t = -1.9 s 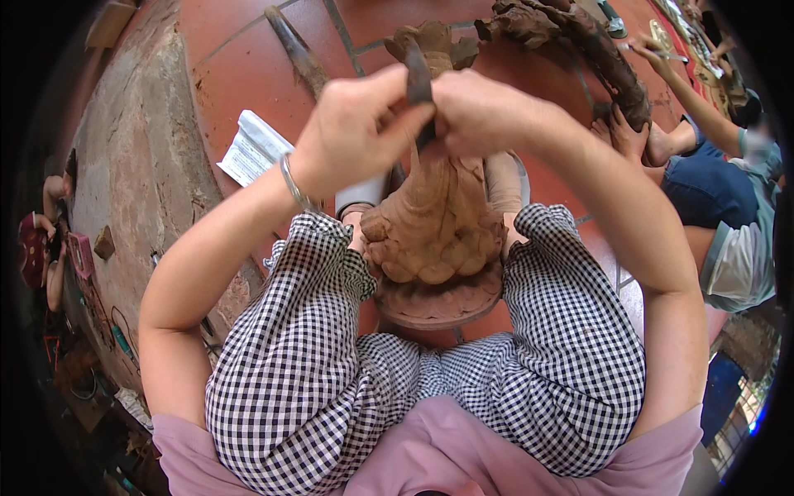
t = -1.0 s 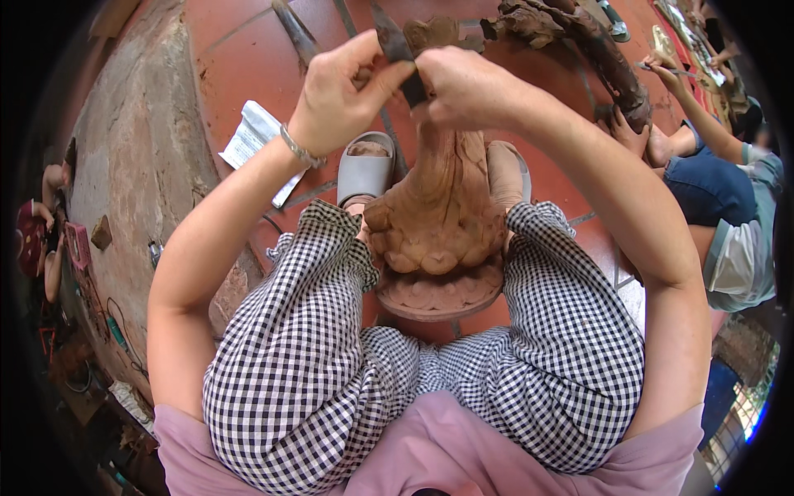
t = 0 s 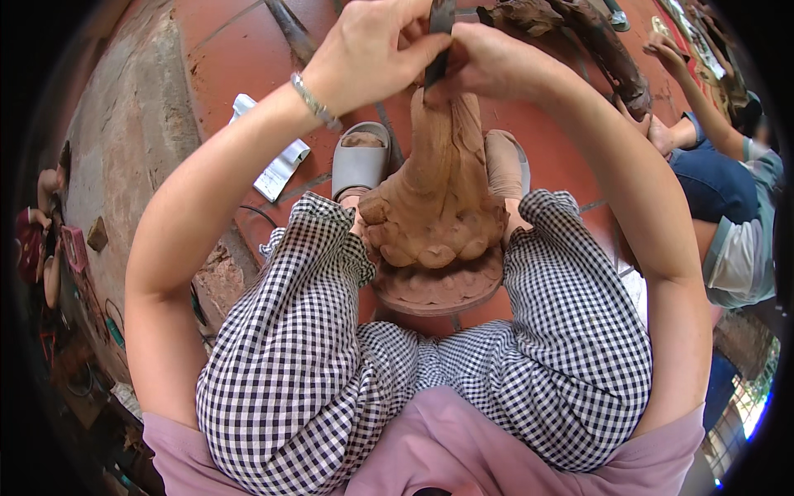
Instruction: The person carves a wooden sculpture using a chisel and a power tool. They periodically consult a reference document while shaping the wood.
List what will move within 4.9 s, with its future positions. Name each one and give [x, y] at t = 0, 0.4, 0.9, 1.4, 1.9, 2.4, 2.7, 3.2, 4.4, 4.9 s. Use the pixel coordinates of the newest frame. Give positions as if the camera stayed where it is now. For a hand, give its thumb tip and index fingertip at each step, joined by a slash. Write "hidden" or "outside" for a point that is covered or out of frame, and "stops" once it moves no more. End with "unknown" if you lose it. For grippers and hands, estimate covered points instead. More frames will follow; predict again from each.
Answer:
flat dark metal carving blade: [440, 25] [456, 16] [470, 11] [445, 33] [488, 80] [509, 76] [490, 70] [458, 51] [402, 55] [385, 80]
left hand: [441, 51]/[431, 37] [455, 43]/[436, 35] [453, 30]/[435, 24] [457, 31]/[439, 27] [475, 94]/[460, 86] [485, 77]/[476, 76] [482, 80]/[469, 76] [469, 73]/[450, 67] [405, 82]/[402, 71] [395, 79]/[396, 70]
right hand: [433, 107]/[426, 84] [432, 93]/[425, 70] [439, 84]/[419, 61] [442, 95]/[422, 74] [462, 147]/[441, 112] [460, 123]/[439, 92] [450, 122]/[431, 91] [447, 121]/[423, 93] [427, 128]/[418, 103] [428, 128]/[420, 114]

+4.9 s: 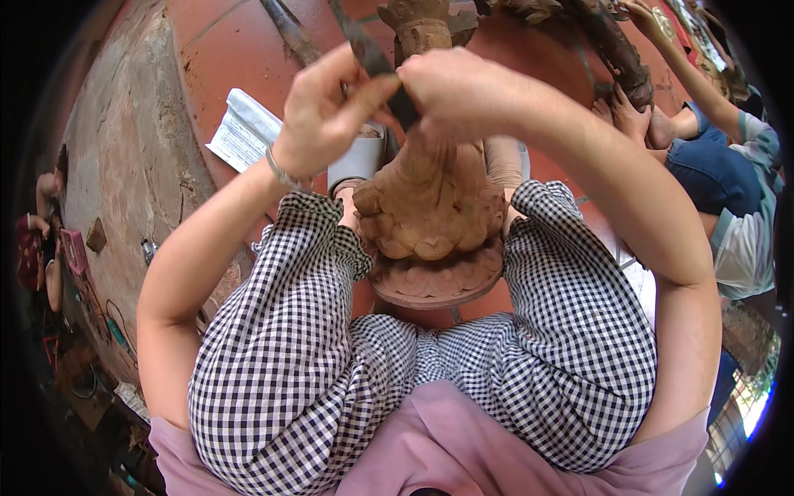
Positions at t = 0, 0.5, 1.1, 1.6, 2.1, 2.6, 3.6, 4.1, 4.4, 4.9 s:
flat dark metal carving blade: [377, 67] [390, 30] [443, 11] [529, 10] [543, 67] [474, 134] [485, 78] [542, 80] [504, 161] [492, 148]
carved wooden Buddha statue: [433, 175] [433, 175] [433, 175] [433, 175] [433, 175] [424, 166] [421, 166] [426, 167] [421, 170] [410, 181]
left hand: [387, 65]/[388, 56] [391, 34]/[395, 29] [434, 18]/[417, 15] [408, 36]/[397, 34] [396, 68]/[398, 77] [434, 224]/[390, 99] [439, 221]/[393, 100] [421, 214]/[390, 106] [418, 182]/[398, 82] [490, 144]/[489, 127]
right hand: [423, 116]/[415, 102] [418, 90]/[419, 68] [424, 80]/[409, 56] [480, 22]/[488, 21] [488, 73]/[492, 74] [426, 156]/[434, 137] [425, 116]/[438, 106] [492, 86]/[492, 90] [464, 184]/[471, 169] [441, 175]/[436, 134]

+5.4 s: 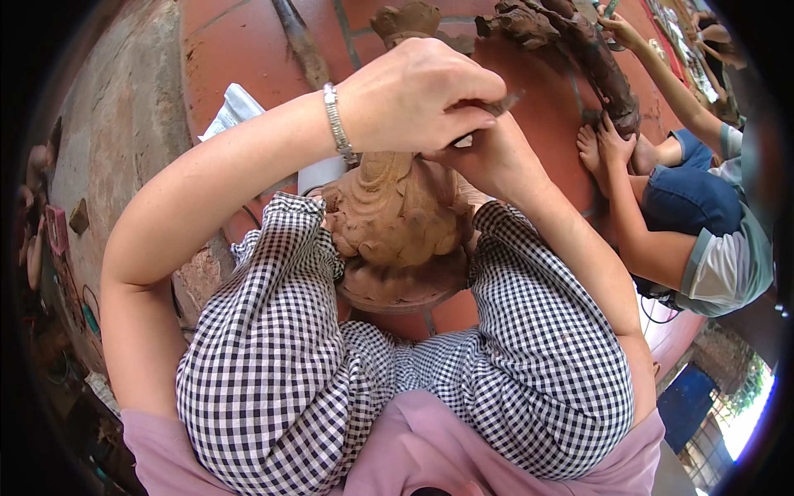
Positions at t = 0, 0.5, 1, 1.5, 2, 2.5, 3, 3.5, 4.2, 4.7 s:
flat dark metal carving blade: [476, 123] [466, 168] [483, 138] [488, 148] [499, 169] [497, 126] [496, 154] [485, 154] [474, 153] [476, 174]
left hand: [476, 129]/[471, 114] [474, 147]/[465, 132] [490, 138]/[481, 121] [504, 141]/[494, 128] [507, 159]/[498, 149] [497, 141]/[490, 130] [495, 154]/[490, 146] [490, 154]/[486, 140] [493, 143]/[487, 131] [456, 180]/[454, 164]
right hand: [429, 160]/[435, 125] [420, 166]/[424, 130] [431, 176]/[440, 123] [442, 175]/[443, 152] [443, 184]/[438, 144] [441, 169]/[448, 133] [435, 174]/[441, 132] [432, 175]/[438, 135] [429, 165]/[435, 121] [427, 205]/[424, 171]

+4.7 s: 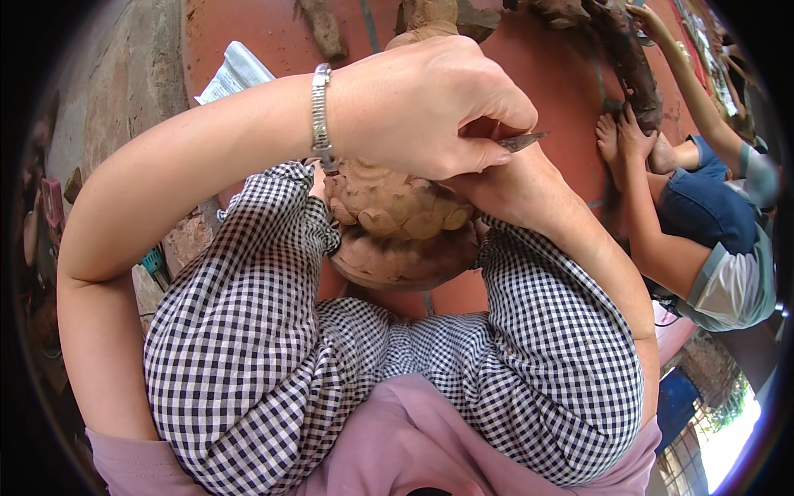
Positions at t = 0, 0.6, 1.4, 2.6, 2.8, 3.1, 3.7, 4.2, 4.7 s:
flat dark metal carving blade: [500, 146] [485, 116] [503, 98] [525, 98] [493, 112] [510, 99] [505, 73] [527, 112] [512, 82]
left hand: [480, 151]/[478, 132] [479, 128]/[467, 111] [500, 118]/[484, 101] [521, 92]/[511, 76] [506, 107]/[490, 92] [516, 80]/[502, 61] [527, 79]/[519, 66] [531, 90]/[529, 80] [525, 93]/[516, 81]
right hand: [440, 176]/[440, 137] [437, 145]/[443, 128] [441, 130]/[456, 108] [450, 123]/[460, 80] [444, 137]/[450, 90] [449, 128]/[450, 77] [451, 107]/[459, 79] [447, 119]/[463, 68] [451, 124]/[459, 79]

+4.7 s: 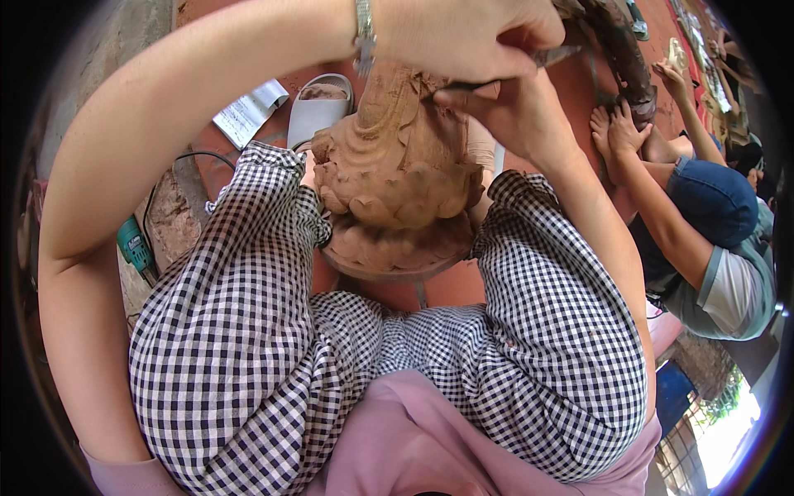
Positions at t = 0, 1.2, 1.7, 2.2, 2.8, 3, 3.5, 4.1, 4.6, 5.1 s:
flat dark metal carving blade: [511, 71] [524, 107] [493, 80] [515, 71] [510, 62] [520, 101] [510, 62] [537, 117] [514, 131] [519, 166]
carved wooden Buddha statue: [398, 145] [398, 145] [398, 145] [398, 145] [398, 145] [398, 145] [398, 145] [410, 126] [402, 127] [415, 139]
left hand: [526, 81]/[517, 69] [530, 89]/[517, 77] [515, 89]/[505, 75] [526, 74]/[518, 57] [518, 79]/[507, 65] [520, 79]/[511, 67] [520, 70]/[516, 59] [414, 122]/[383, 63] [396, 122]/[383, 76] [410, 86]/[397, 24]
right hand: [447, 114]/[456, 68] [443, 132]/[441, 80] [443, 117]/[451, 76] [444, 98]/[455, 68] [442, 103]/[450, 63] [443, 121]/[446, 76] [440, 101]/[452, 70] [500, 104]/[498, 109] [468, 141]/[468, 140] [469, 163]/[478, 158]

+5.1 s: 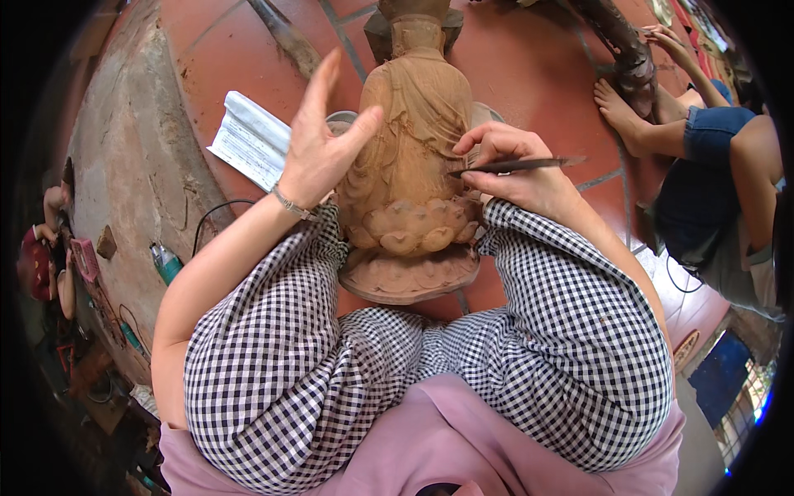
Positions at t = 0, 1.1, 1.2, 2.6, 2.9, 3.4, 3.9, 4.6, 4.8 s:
flat dark metal carving blade: [515, 165] [521, 134] [522, 131] [525, 133] [520, 147] [527, 122] [525, 160] [530, 152] [522, 137]
left hand: [395, 116]/[370, 61] [526, 156]/[519, 143] [534, 134]/[526, 120] [527, 143]/[523, 133] [530, 143]/[521, 127] [526, 137]/[522, 128] [518, 158]/[521, 139] [529, 157]/[532, 141] [530, 141]/[530, 132]
right hand: [467, 172]/[475, 166] [461, 171]/[458, 143] [462, 169]/[461, 132] [464, 164]/[470, 127] [459, 164]/[466, 122] [464, 161]/[473, 118] [459, 167]/[465, 128] [459, 172]/[470, 121] [466, 169]/[475, 125]

